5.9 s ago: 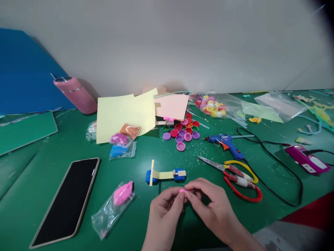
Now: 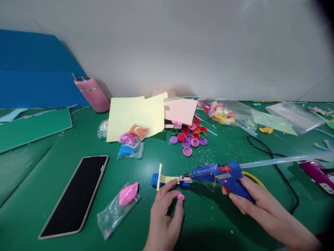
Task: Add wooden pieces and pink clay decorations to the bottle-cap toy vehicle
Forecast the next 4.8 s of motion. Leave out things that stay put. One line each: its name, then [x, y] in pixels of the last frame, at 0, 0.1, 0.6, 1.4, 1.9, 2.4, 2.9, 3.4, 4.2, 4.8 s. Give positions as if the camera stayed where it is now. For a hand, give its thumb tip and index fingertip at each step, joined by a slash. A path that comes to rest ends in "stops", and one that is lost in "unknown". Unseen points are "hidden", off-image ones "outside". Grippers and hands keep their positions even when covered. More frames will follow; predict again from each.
small pink clay piece: [181, 197] [181, 197] [180, 197] [193, 200] [192, 199] [194, 202] [190, 174] [182, 178] stops
blue hot glue gun: [225, 174] [225, 176] [243, 152] [235, 152] stops
left hand: [181, 198]/[184, 197] [181, 198]/[184, 197] [180, 198]/[184, 197] [194, 197]/[196, 199] [187, 196]/[195, 205] [191, 200]/[195, 201] [181, 196]/[180, 186] [179, 196]/[178, 182] stops
right hand: [231, 195]/[222, 185] [231, 197]/[222, 189] [244, 170]/[239, 170] [201, 209]/[195, 190] [197, 204]/[190, 199] [198, 209]/[189, 198] [192, 178]/[187, 172] [184, 180]/[179, 176] [184, 180]/[177, 178] [188, 183]/[181, 170]

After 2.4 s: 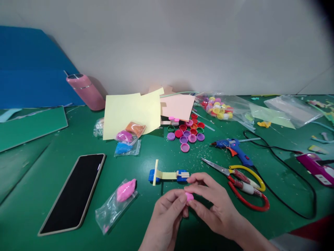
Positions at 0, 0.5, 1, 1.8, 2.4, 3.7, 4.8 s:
small pink clay piece: [189, 197] [185, 169] [177, 173] [177, 173] [177, 172] [165, 153] [181, 176]
left hand: [186, 194]/[190, 195] [177, 191]/[177, 181] [175, 191]/[175, 178] [177, 190]/[175, 177] [175, 192]/[173, 176] [155, 188]/[149, 172] [158, 187]/[158, 173]
right hand: [193, 203]/[184, 193] [187, 173]/[182, 167] [180, 176]/[174, 171] [180, 176]/[173, 173] [184, 178]/[177, 166] [176, 173]/[173, 159] [188, 186]/[186, 173]

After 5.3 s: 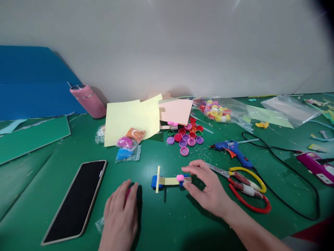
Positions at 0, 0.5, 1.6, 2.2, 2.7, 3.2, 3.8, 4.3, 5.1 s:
left hand: [133, 201]/[138, 185] [169, 215]/[172, 197] [184, 179]/[185, 173] [184, 179]/[186, 174] [184, 179]/[185, 175] [184, 181]/[183, 177] [184, 183]/[183, 176] stops
right hand: [187, 185]/[182, 172] [185, 178]/[179, 172] [177, 174]/[178, 178] [177, 174]/[178, 178] [178, 173]/[176, 168] [199, 162]/[200, 167] [182, 185]/[177, 173] [181, 182]/[175, 176] [181, 183]/[177, 175]

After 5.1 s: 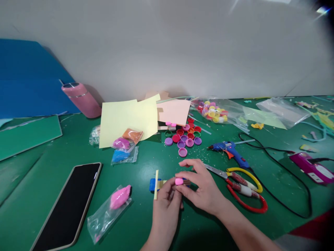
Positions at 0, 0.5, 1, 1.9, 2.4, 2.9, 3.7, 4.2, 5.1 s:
left hand: [182, 187]/[182, 179] [182, 186]/[181, 180] [184, 188]/[180, 178] [181, 181]/[185, 179] [173, 181]/[185, 182] [174, 181]/[183, 189] [173, 180]/[183, 191] stops
right hand: [180, 186]/[176, 177] [180, 186]/[175, 176] [193, 176]/[185, 170] [187, 198]/[181, 178] [192, 188]/[187, 173] [181, 186]/[176, 174] [180, 185]/[177, 176] [181, 187]/[176, 179] [179, 187]/[174, 181]

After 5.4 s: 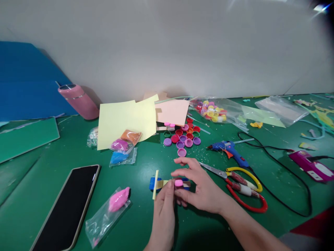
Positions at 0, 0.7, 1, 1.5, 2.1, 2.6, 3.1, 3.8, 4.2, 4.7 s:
left hand: [172, 182]/[185, 191] [180, 182]/[184, 182] [181, 183]/[185, 181] [182, 184]/[185, 181] [182, 182]/[185, 180] [182, 182]/[185, 181] [181, 182]/[185, 182] [175, 184]/[183, 180] [182, 188]/[183, 179] [177, 186]/[179, 177]
right hand: [179, 190]/[173, 179] [187, 212]/[186, 181] [185, 216]/[185, 182] [186, 213]/[187, 181] [189, 209]/[186, 180] [189, 209]/[186, 182] [190, 207]/[185, 183] [196, 190]/[194, 169] [185, 189]/[178, 173] [177, 186]/[171, 175]

